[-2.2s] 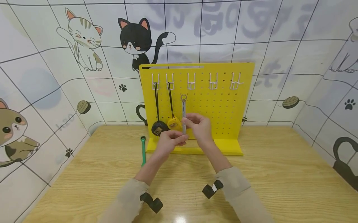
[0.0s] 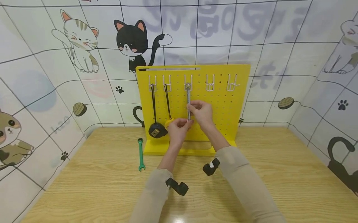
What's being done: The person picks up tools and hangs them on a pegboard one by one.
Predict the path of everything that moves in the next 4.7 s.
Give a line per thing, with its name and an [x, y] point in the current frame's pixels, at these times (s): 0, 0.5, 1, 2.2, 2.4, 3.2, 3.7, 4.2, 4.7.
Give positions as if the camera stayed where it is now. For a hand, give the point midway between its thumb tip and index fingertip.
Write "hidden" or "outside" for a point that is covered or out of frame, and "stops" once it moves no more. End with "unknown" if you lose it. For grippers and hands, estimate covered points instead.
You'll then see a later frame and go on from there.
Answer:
left hand: [193, 121] [190, 119] [190, 119] [189, 130] [187, 132] [175, 140] [162, 146] [151, 153] [146, 160]
right hand: [190, 105] [189, 104] [190, 105] [199, 115] [199, 117] [197, 130] [190, 136] [180, 140] [170, 144]

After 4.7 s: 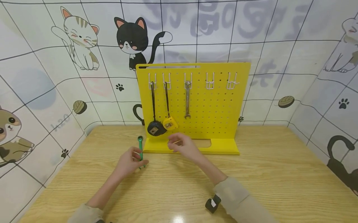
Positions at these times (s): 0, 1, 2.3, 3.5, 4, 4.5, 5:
green combination wrench: [141, 152] [138, 151] [139, 154] [150, 137] [159, 130] [173, 123] [188, 120]
left hand: [146, 158] [137, 164] [142, 166] [155, 155] [164, 148] [177, 141] [190, 137]
right hand: [170, 142] [154, 147] [142, 157] [151, 137] [160, 131] [174, 124] [189, 120]

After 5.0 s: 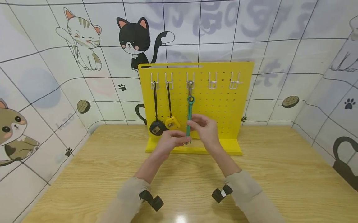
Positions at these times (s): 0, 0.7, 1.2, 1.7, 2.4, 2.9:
green combination wrench: [189, 120] [203, 114] [211, 106] [212, 104] [211, 102] [210, 101]
left hand: [192, 137] [205, 132] [213, 125] [215, 122] [213, 118] [212, 117]
right hand: [191, 119] [204, 114] [213, 107] [214, 104] [212, 102] [212, 102]

